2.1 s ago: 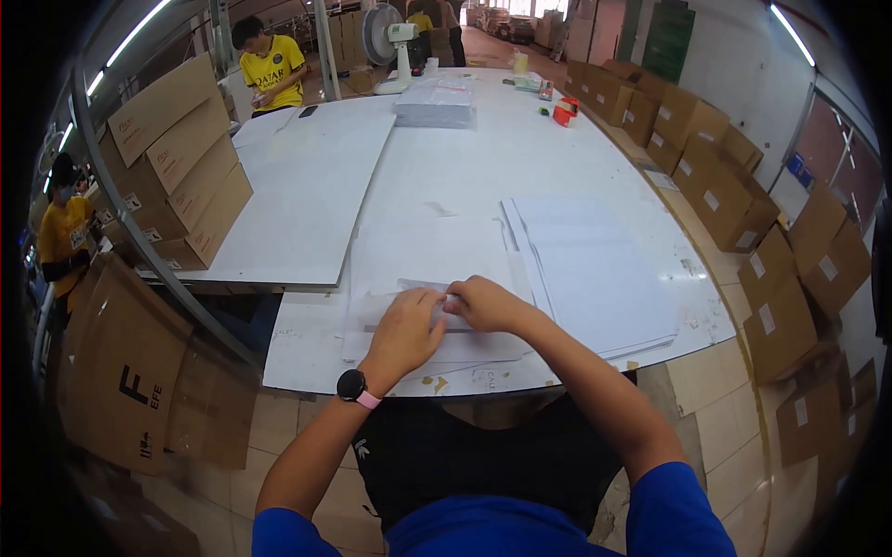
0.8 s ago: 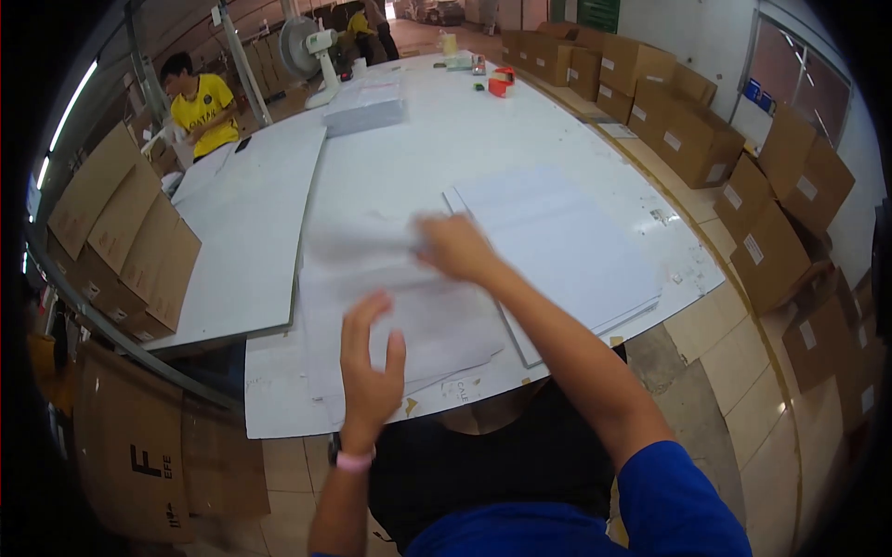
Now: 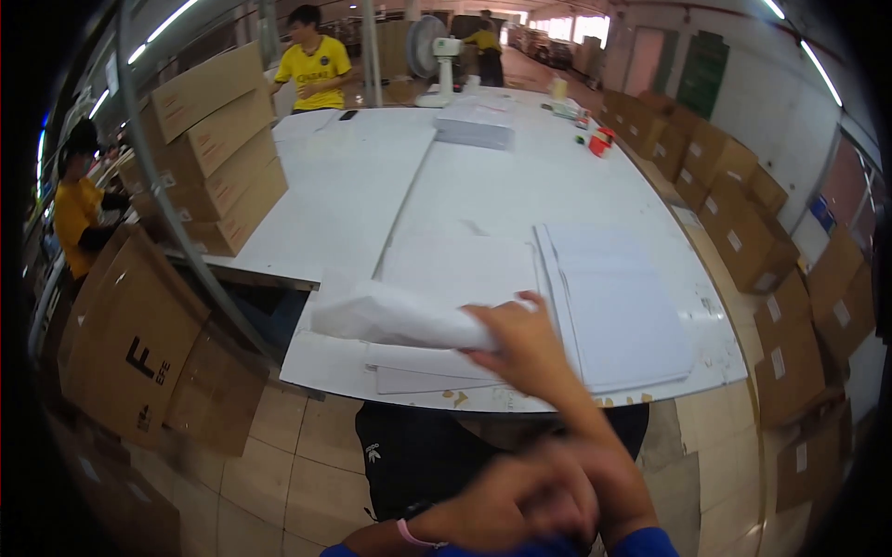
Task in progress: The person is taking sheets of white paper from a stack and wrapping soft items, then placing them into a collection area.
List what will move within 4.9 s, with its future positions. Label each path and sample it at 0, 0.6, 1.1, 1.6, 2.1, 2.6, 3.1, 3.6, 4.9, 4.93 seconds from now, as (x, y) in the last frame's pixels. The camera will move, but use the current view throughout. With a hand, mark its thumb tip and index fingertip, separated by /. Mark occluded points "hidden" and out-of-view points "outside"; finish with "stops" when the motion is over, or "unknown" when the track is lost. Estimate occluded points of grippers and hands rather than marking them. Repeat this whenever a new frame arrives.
rolled white paper bundle: (418, 320) (389, 353) (448, 383) (497, 414) (529, 400) (539, 404) (554, 451) (542, 486) (512, 472) (512, 473)
left hand: (555, 500)/(580, 490) (450, 399)/(442, 344) (457, 389)/(472, 370) (503, 389)/(514, 396) (547, 421)/(527, 387) (541, 452)/(545, 405) (545, 492)/(553, 450) (543, 497)/(554, 485) (502, 484)/(502, 455) (501, 483)/(502, 454)
right hand: (487, 331)/(494, 297) (449, 432)/(442, 386) (509, 441)/(506, 407) (492, 478)/(465, 481) (499, 477)/(520, 447) (514, 444)/(567, 396) (576, 420)/(565, 395) (563, 473)/(564, 447) (522, 490)/(508, 448) (521, 490)/(508, 449)

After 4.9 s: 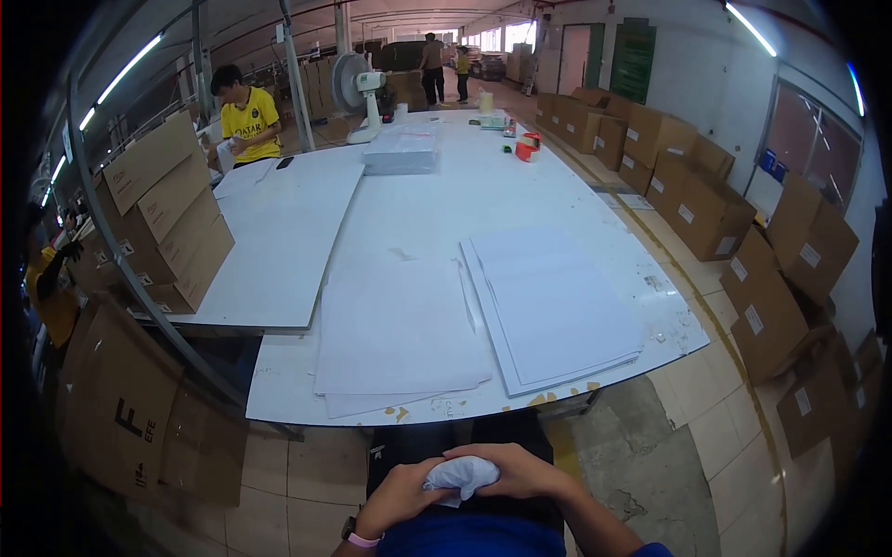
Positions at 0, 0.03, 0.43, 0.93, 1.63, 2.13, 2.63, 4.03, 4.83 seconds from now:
rolled white paper bundle: (461, 478) (462, 478) (463, 480) (464, 481) (447, 470) (455, 469) (442, 466) (454, 448) (410, 446)
left hand: (455, 490)/(451, 463) (455, 489)/(451, 462) (462, 508)/(461, 464) (463, 498)/(453, 478) (450, 475)/(446, 457) (454, 476)/(448, 463) (443, 466)/(445, 441) (450, 442)/(442, 429) (403, 443)/(400, 427)
right hand: (474, 493)/(451, 455) (473, 493)/(450, 455) (480, 486)/(463, 452) (477, 487)/(464, 456) (460, 473)/(449, 441) (469, 474)/(457, 433) (453, 482)/(446, 440) (467, 443)/(464, 433) (425, 423)/(421, 433)

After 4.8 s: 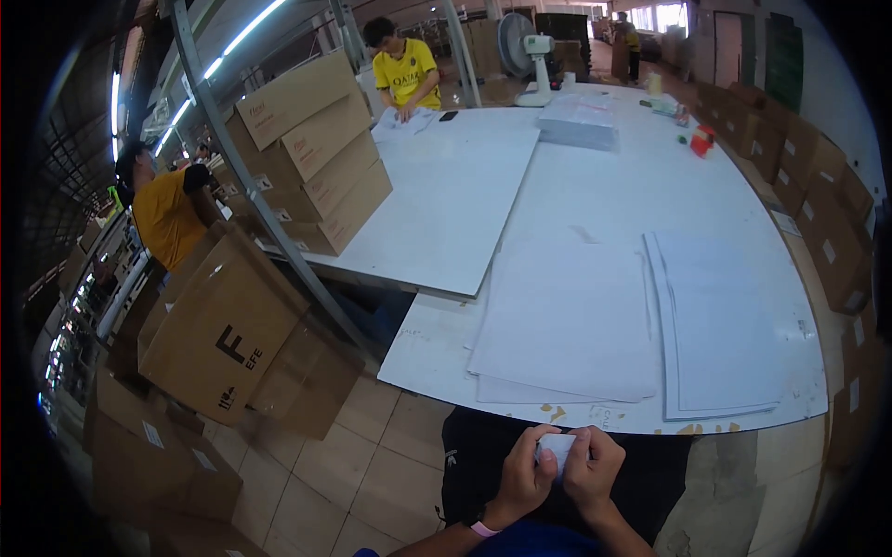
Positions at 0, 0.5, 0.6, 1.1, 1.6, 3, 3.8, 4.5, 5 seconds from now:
rolled white paper bundle: (556, 453) (343, 355) (262, 304) hidden hidden hidden hidden hidden hidden
white stuffing paper sheets: hidden hidden hidden hidden hidden (631, 346) (600, 338) (614, 327) (588, 343)
left hand: (553, 450)/(552, 429) (359, 377)/(318, 339) (264, 310)/(233, 292) (316, 319)/(322, 316) (548, 384)/(552, 384) (599, 368)/(589, 359) (560, 361)/(549, 345) (587, 373)/(581, 354) (564, 351)/(578, 354)
right hand: (580, 432)/(570, 440) (502, 417)/(498, 388) (521, 421)/(513, 395) (540, 420)/(531, 406) (714, 376)/(722, 354) (715, 352)/(715, 342) (707, 376)/(713, 362) (588, 416)/(583, 404) (610, 397)/(603, 342)

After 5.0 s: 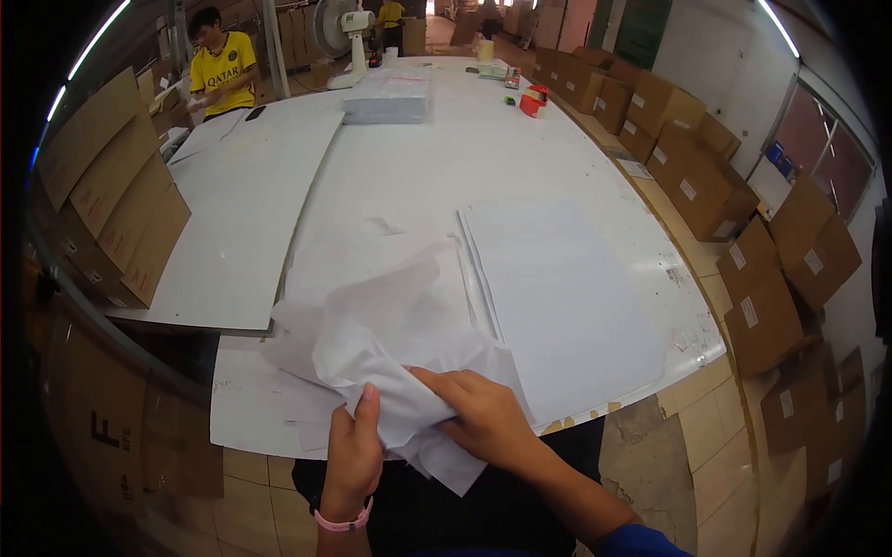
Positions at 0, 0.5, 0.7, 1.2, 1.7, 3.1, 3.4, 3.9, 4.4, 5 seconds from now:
white stuffing paper sheets: (394, 369) (369, 356) (363, 358) (409, 308) (376, 313) (379, 346) (381, 338) (381, 332) (382, 326) (373, 340)
white wrapping paper sheet: (390, 285) (390, 285) (390, 285) (390, 285) (390, 285) (377, 375) (389, 380) (395, 380) (399, 375) (390, 375)
left hand: (366, 388)/(389, 381) (352, 395)/(344, 365) (345, 377)/(333, 343) (370, 371)/(356, 331) (345, 417)/(341, 403) (389, 419)/(382, 393) (420, 444)/(420, 399) (402, 400)/(402, 352) (402, 396)/(402, 357) (404, 391)/(397, 356)
right hand: (444, 421)/(409, 368) (386, 415)/(378, 365) (402, 425)/(380, 354) (446, 351)/(423, 314) (387, 374)/(364, 349) (403, 408)/(408, 396) (402, 383)/(409, 374) (419, 349)/(401, 317) (319, 331)/(308, 311) (364, 347)/(393, 343)

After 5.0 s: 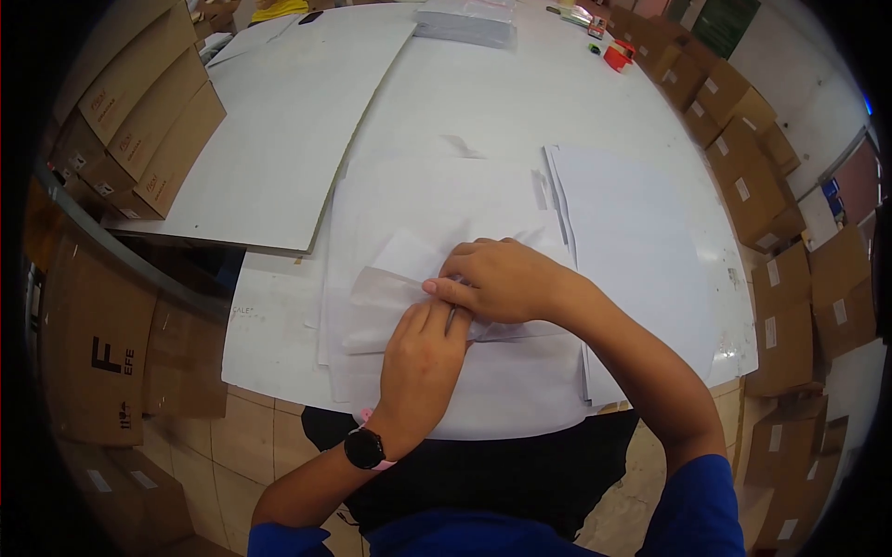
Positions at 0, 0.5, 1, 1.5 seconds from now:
white stuffing paper sheets: (439, 278) (458, 280) (465, 280) hidden
white wrapping paper sheet: (460, 327) (463, 325) (465, 319) (471, 312)
left hand: (464, 343)/(466, 303) (469, 336)/(466, 282) (456, 317)/(450, 278) (461, 275)/(462, 244)
right hand: (429, 288)/(458, 284) (495, 298)/(477, 266) (480, 293)/(474, 262) (495, 244)/(501, 255)

